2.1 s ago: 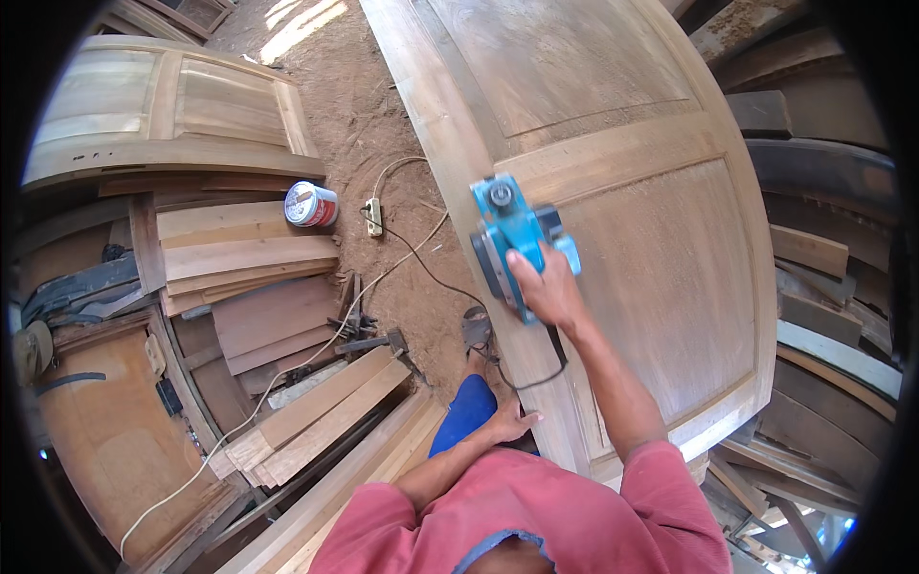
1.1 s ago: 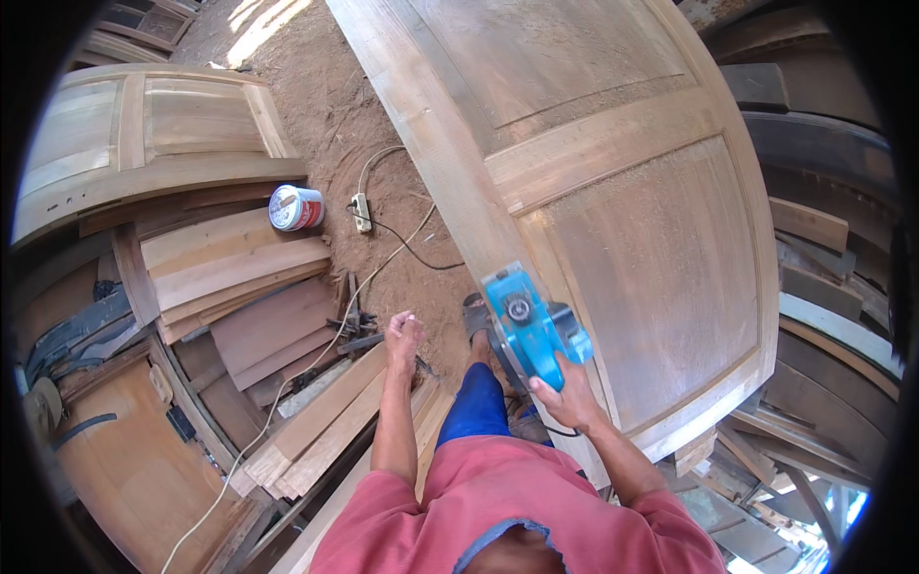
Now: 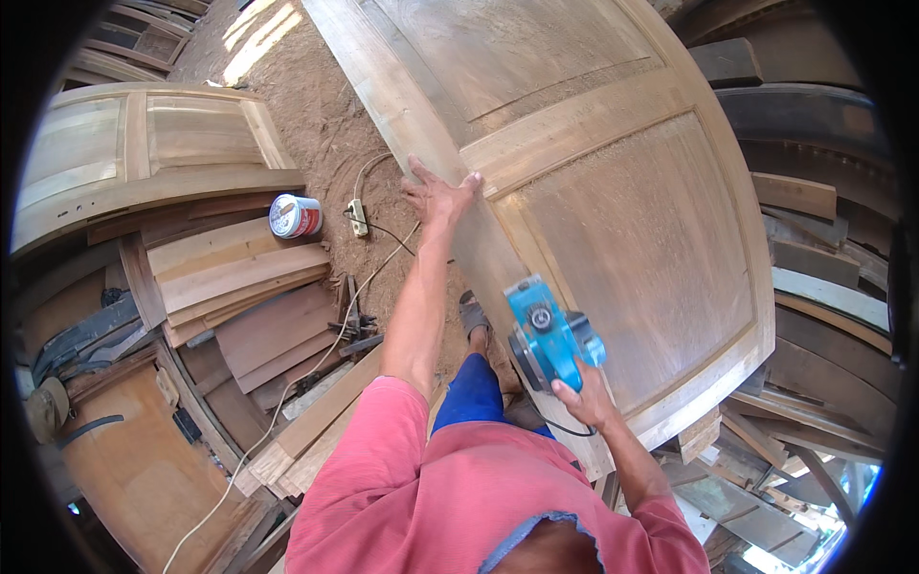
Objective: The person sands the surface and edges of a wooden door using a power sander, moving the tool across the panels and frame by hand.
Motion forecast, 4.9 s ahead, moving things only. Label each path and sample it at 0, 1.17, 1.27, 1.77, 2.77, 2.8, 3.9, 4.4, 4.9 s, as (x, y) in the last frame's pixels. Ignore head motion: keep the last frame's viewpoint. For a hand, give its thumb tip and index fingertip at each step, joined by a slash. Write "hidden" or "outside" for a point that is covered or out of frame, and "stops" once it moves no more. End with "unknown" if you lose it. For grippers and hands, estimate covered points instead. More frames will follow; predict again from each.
teal electric planer: (550, 337) (434, 172) (470, 221) (602, 430) (693, 430) (696, 428) (702, 426) (623, 480) (675, 449)
black power cord: (553, 423) (442, 270) (458, 281) (545, 465) (589, 482) (587, 480) (589, 481) (574, 509) (597, 491)
left hand: (476, 177)/(408, 162) (360, 174)/(364, 162) (402, 172)/(391, 150) (489, 216)/(484, 182) (584, 333)/(582, 295) (586, 333)/(585, 295) (647, 358)/(657, 326) stops
right hand: (554, 383)/(560, 366) (418, 159)/(437, 179) (455, 231)/(471, 244) (605, 447)/(587, 435) (706, 427)/(685, 428) (717, 422)/(694, 424) (719, 419)/(697, 425) (615, 490)/(606, 481) (687, 447)/(675, 440)

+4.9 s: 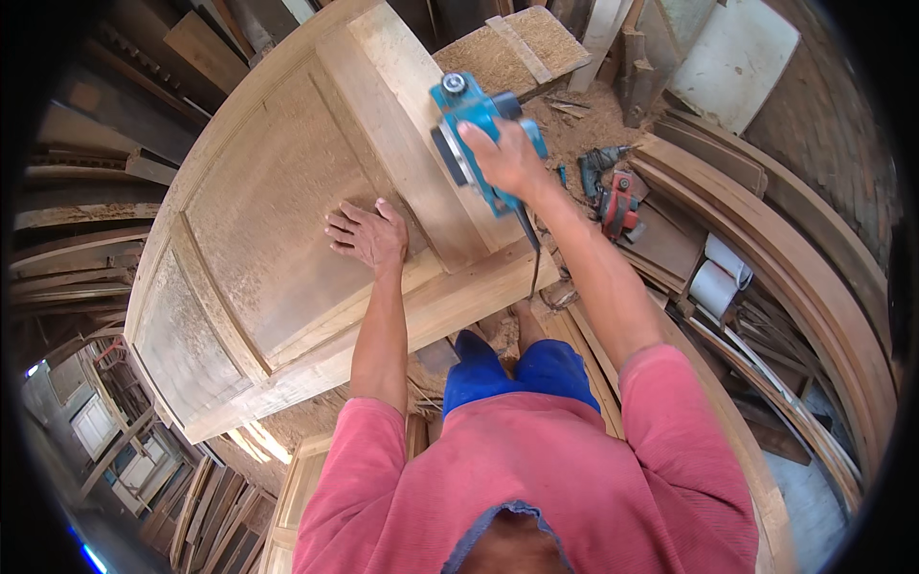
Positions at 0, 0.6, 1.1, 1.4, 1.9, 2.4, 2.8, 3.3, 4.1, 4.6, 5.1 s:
teal electric planer: (481, 143) (543, 265) (524, 220) (478, 142) (477, 158) (491, 225) (513, 183) (589, 330) (529, 303) stops
black power cord: (533, 290) (546, 346) (540, 318) (536, 276) (526, 297) (514, 339) (533, 313) (521, 372) (495, 320) (487, 319) (484, 319)
left hand: (380, 204)/(339, 206) (384, 200)/(342, 201) (387, 203)/(345, 202) (389, 207)/(345, 206) (387, 198)/(346, 196) (386, 201)/(347, 200) (390, 192)/(348, 189) (515, 226)/(483, 169) (436, 126)/(426, 107) (433, 111)/(432, 114) (425, 118)/(420, 116)
right hand: (463, 131)/(475, 139) (550, 292)/(548, 289) (526, 245)/(530, 247) (465, 139)/(479, 157) (467, 153)/(480, 174) (485, 247)/(498, 245) (529, 169)/(517, 183) (611, 327)/(593, 325) (528, 311)/(517, 308) stops

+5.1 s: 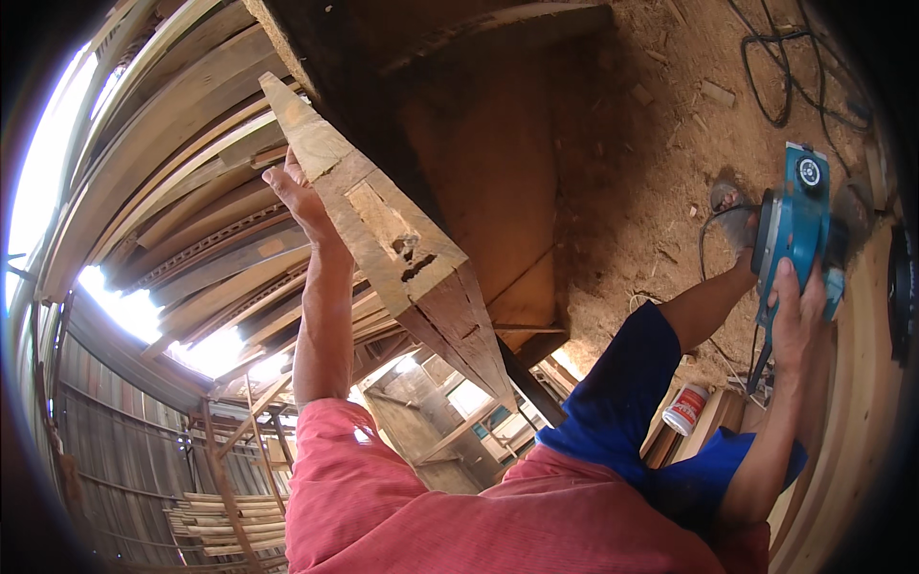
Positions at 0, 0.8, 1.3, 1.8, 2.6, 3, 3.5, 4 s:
teal electric planer: (797, 237) (808, 259) outside (342, 480) (243, 166) (333, 381) (289, 242) (275, 199)
black power cord: (707, 294) (702, 442) outside outside (348, 387) (404, 513) (338, 424) (391, 393)
left hand: (262, 175)/(309, 132) (318, 138)/(310, 132) (378, 135)/(347, 130) (451, 241)/(420, 232) (444, 241)/(415, 229) (445, 243)/(418, 232) (457, 249)/(425, 237) (449, 243)/(420, 233)
right hand: (786, 259)/(787, 237) (801, 268)/(794, 262) outside outside (231, 177)/(254, 162) (343, 483)/(390, 458) (280, 260)/(312, 230) (263, 207)/(290, 196)

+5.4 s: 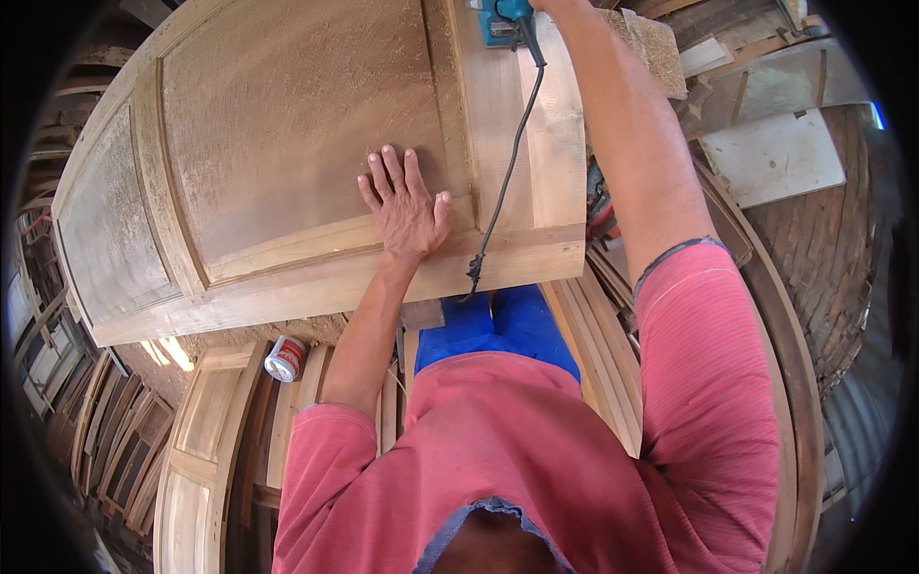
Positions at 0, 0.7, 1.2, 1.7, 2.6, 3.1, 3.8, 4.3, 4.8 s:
teal electric planer: (505, 17) (511, 33) (561, 235) (578, 282) (459, 282) (675, 221) (600, 226) (598, 234) (601, 226)
black power cord: (487, 237) (499, 248) (529, 311) (516, 275) (526, 319) (610, 310) (585, 275) (583, 258) (584, 257)
left hand: (443, 191)/(405, 152) (443, 190)/(407, 153) (447, 329)/(409, 343) (562, 285)/(545, 265) (448, 331)/(421, 338) (519, 178)/(504, 131) (577, 170)/(556, 107) (571, 189)/(570, 124) (573, 176)/(547, 109)
right hand: outside outside/(514, 7) (586, 255)/(577, 244) (617, 326)/(620, 295) (469, 296)/(483, 281) (702, 223)/(683, 215) (610, 226)/(594, 221) stops

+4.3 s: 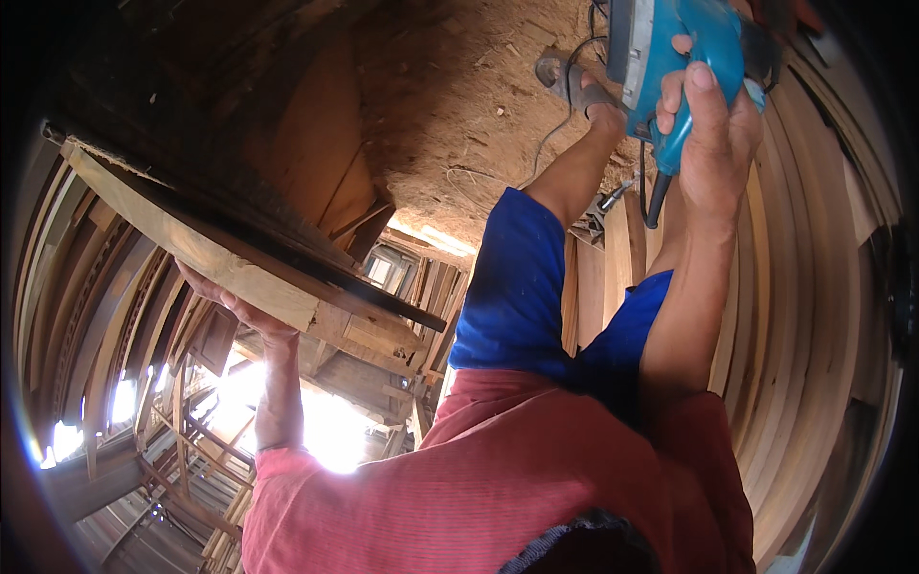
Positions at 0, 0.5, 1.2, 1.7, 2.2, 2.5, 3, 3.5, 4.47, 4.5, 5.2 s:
teal electric planer: (686, 69) (696, 28) (656, 353) (304, 459) (279, 343) (181, 298) (111, 219) (110, 192) (317, 335) (324, 336) (354, 306)
black power cord: (640, 179) (656, 168) (564, 430) (367, 433) (612, 287) (577, 233) (559, 169) (468, 124) (534, 240) (530, 241) (533, 272)
left hand: (251, 311)/(186, 263) (233, 307)/(188, 260) (345, 286)/(226, 224) (361, 280)/(355, 252) (594, 311)/(603, 258) (567, 271)/(551, 235) (563, 276)/(560, 256) (549, 297)/(549, 287) (548, 303)/(553, 297) (544, 301)/(548, 294) (532, 285)/(536, 275)
right hand: (691, 62)/(669, 43) (696, 48)/(676, 31) (645, 423)/(676, 325) (330, 512)/(373, 468) (301, 397)/(343, 359) (179, 323)/(208, 290) (93, 230)/(105, 212) (88, 214)/(96, 197) (320, 357)/(332, 339) (325, 356)/(338, 341) (354, 314)/(357, 302)

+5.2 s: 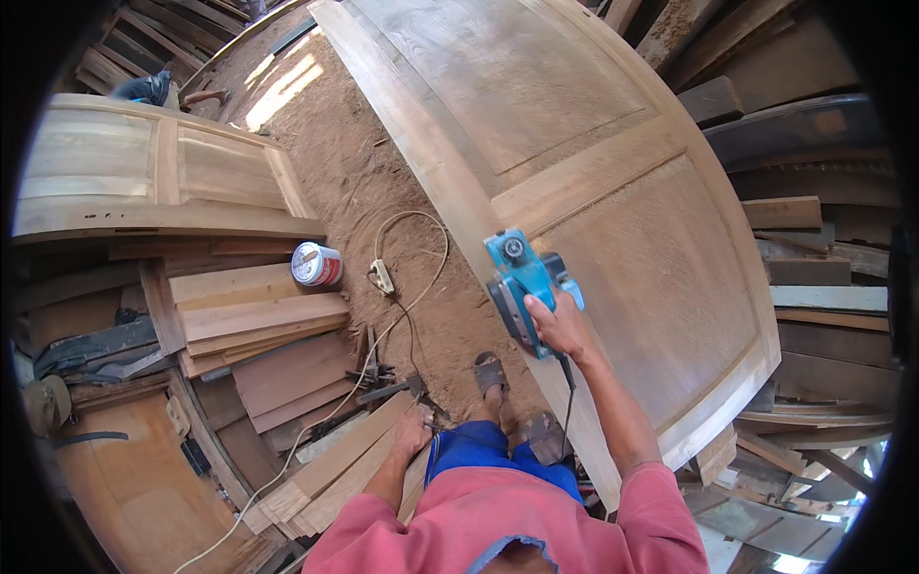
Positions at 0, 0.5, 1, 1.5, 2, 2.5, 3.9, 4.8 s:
teal electric planer: (528, 293) (506, 262) (560, 379) (532, 337) (445, 171) (413, 122) (396, 140) (397, 121)
black power cord: (481, 445) (501, 454) (505, 466) (465, 388) (417, 326) (411, 305) (414, 276) (422, 275)
left hand: (428, 418)/(424, 410) (449, 471)/(448, 462) (421, 465)/(419, 463) (390, 421)/(384, 423) (359, 383)/(357, 383) (365, 386)/(366, 387) (372, 342)/(372, 346) (381, 354)/(382, 359)
right hand: (528, 299)/(537, 312) (492, 252)/(499, 265) (559, 396)/(564, 402) (532, 363)/(537, 361) (437, 159)/(452, 181) (403, 100)/(415, 121) (385, 134)/(401, 152) (385, 103)/(398, 119)

